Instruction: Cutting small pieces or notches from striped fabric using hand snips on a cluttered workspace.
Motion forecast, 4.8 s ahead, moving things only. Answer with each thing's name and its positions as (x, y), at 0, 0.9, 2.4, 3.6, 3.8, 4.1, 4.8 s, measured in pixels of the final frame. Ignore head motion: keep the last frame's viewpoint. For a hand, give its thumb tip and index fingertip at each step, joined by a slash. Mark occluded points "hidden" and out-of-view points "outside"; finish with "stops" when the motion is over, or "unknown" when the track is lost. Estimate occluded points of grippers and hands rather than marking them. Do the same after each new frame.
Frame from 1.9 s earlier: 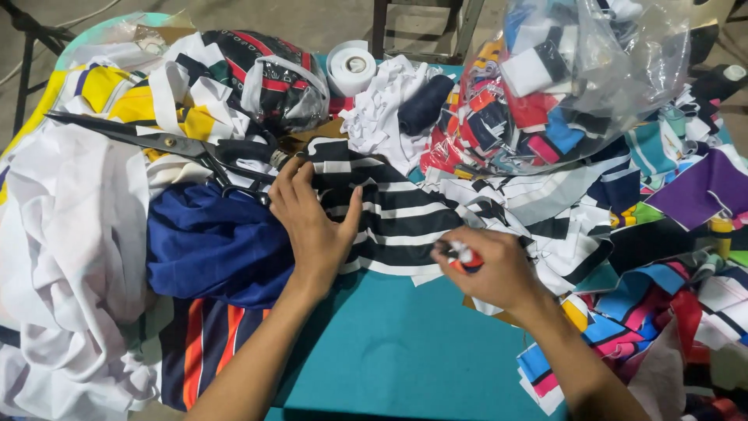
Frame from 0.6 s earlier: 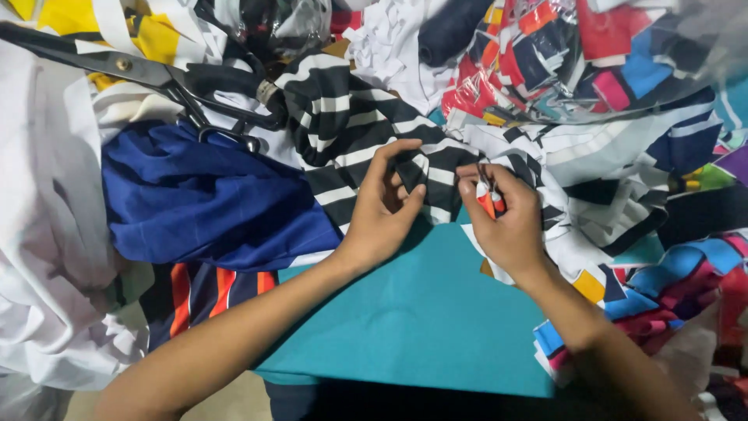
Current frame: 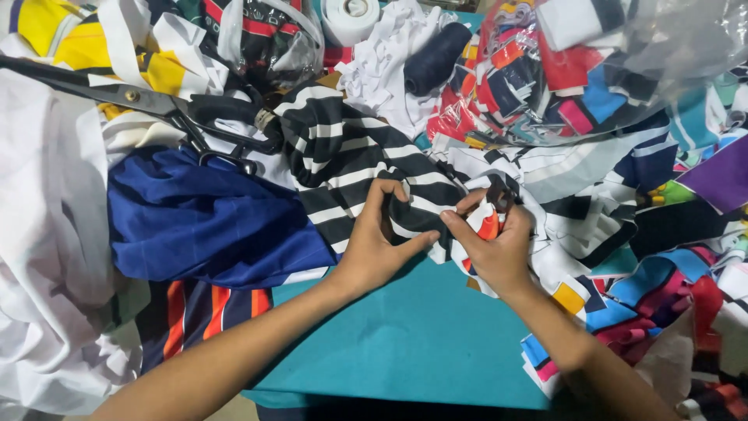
orange-handled thread snips: (492, 218) (496, 219) (479, 223) (444, 245) stops
left hand: (434, 230)/(401, 203) (425, 223)/(411, 189) (428, 218)/(425, 189) (428, 229)/(427, 183) (430, 232)/(428, 183) (431, 234)/(432, 185) (432, 235)/(434, 185)
right hand: (445, 213)/(462, 209) (453, 213)/(465, 214) (456, 219)/(450, 217) (451, 233)/(430, 223) (453, 234)/(434, 218) (452, 234)/(434, 221) (447, 236)/(433, 224)

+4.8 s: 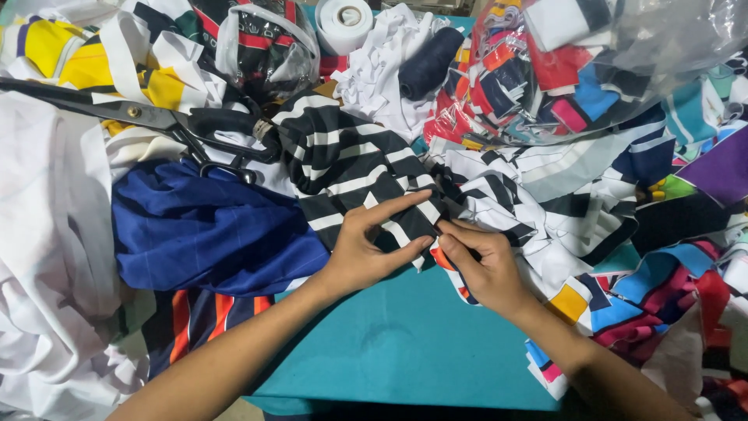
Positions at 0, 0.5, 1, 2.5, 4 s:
left hand: (428, 238)/(428, 188) (431, 241)/(431, 190) (435, 244)/(435, 193) (438, 250)/(442, 201) (429, 233)/(428, 180)
right hand: (445, 238)/(431, 226) (445, 238)/(434, 228) (445, 237)/(434, 228) (449, 238)/(441, 252) (445, 234)/(433, 228)

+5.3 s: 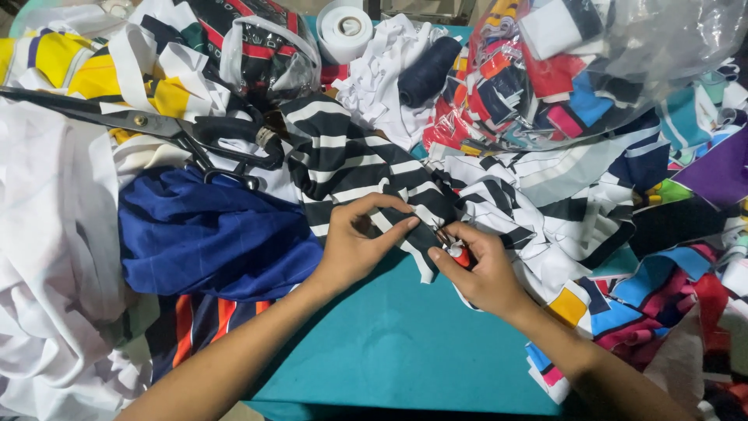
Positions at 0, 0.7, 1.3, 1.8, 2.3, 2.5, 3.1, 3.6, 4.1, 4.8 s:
left hand: (418, 219)/(413, 205) (419, 228)/(417, 198) (427, 237)/(425, 198) (433, 240)/(430, 196) (434, 241)/(432, 197) (436, 243)/(434, 199) (437, 246)/(435, 200) (440, 247)/(436, 199) (439, 249)/(438, 201) (441, 254)/(439, 198)
right hand: (428, 249)/(429, 250) (444, 243)/(434, 243) (448, 237)/(429, 235) (448, 234)/(428, 242) (444, 234)/(429, 241) (445, 237)/(430, 250) (447, 236)/(441, 264) (447, 235)/(443, 266) stops

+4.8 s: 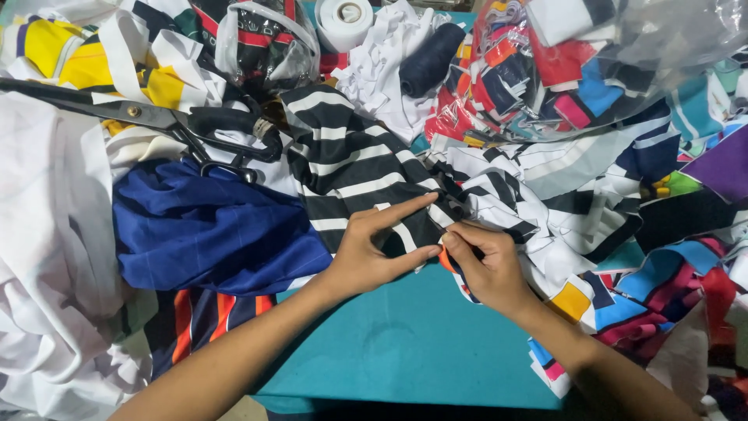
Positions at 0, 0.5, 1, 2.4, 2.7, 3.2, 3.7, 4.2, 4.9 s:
orange-handled thread snips: (448, 250) (446, 249) (445, 250) (448, 251) (448, 251) (448, 251) (444, 242) (460, 238) (440, 239)
left hand: (444, 250)/(441, 193) (433, 233)/(433, 190) (437, 240)/(437, 193) (441, 247)/(442, 194) (440, 249)/(441, 194) (440, 250)/(441, 193) (425, 225)/(422, 176) (424, 223)/(421, 180) (425, 215)/(417, 189)
right hand: (448, 229)/(448, 264) (450, 235)/(438, 245) (450, 233)/(445, 258) (452, 232)/(446, 260) (450, 232)/(446, 260) (448, 230)/(445, 262) (442, 227)/(432, 227) (434, 237)/(436, 235) (440, 241)/(437, 231)

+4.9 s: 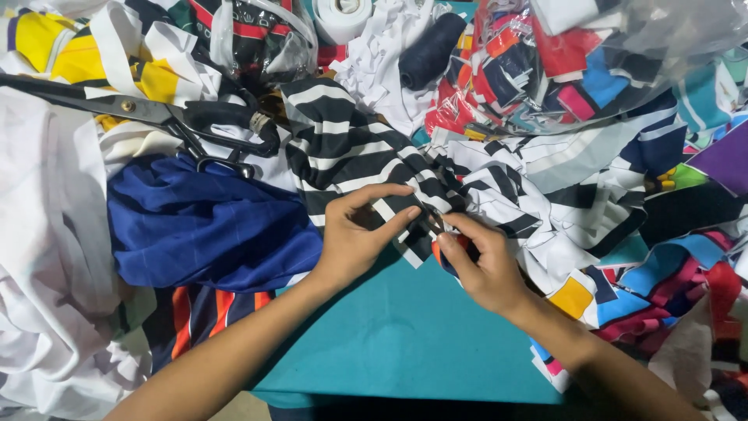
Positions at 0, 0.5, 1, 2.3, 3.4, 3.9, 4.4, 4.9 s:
orange-handled thread snips: (439, 234) (441, 238) (441, 239) (442, 244) stops
left hand: (424, 210)/(415, 184) (427, 219)/(420, 191) (430, 224)/(421, 193) (437, 231)/(428, 189) (442, 239)/(435, 191) (444, 240)/(436, 186) (423, 219)/(418, 174) (425, 232)/(409, 166)
right hand: (439, 237)/(436, 226) (445, 223)/(429, 220) (445, 218)/(426, 225) (449, 226)/(437, 250) (451, 227)/(449, 263) (452, 227)/(449, 263) (447, 220)/(442, 255) (447, 225)/(447, 261)

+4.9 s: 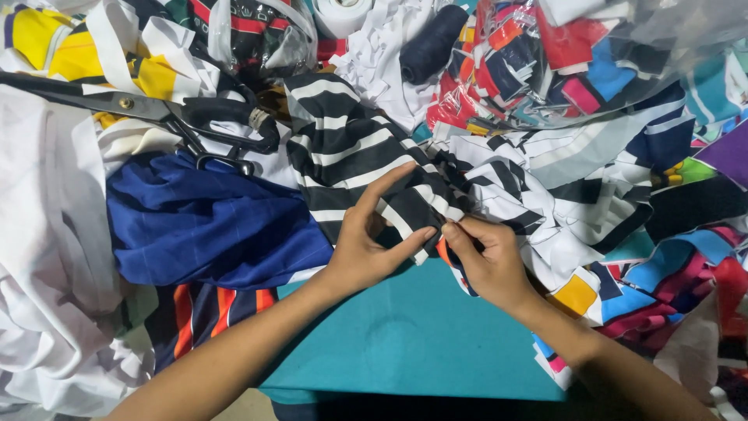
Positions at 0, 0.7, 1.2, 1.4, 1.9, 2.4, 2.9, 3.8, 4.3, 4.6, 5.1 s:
orange-handled thread snips: (446, 243) (449, 247) (450, 248) (449, 248) (451, 249) (451, 250) (451, 250) (465, 233) (472, 230) (474, 230) (468, 248)
left hand: (427, 229)/(410, 162) (429, 238)/(410, 167) (431, 237)/(414, 169) (430, 239)/(413, 171) (435, 244)/(418, 179) (435, 248)/(423, 183) (435, 247)/(425, 181) (411, 208)/(400, 153) (413, 200)/(401, 154) (428, 214)/(418, 183) (424, 217)/(418, 179)
right hand: (449, 222)/(449, 259) (451, 226)/(451, 260) (450, 224)/(458, 266) (450, 224)/(456, 266) (451, 226)/(457, 265) (451, 224)/(458, 265) (449, 223)/(454, 265) (446, 236)/(437, 223) (443, 232)/(443, 233) (445, 229)/(445, 230) (474, 243)/(437, 229)

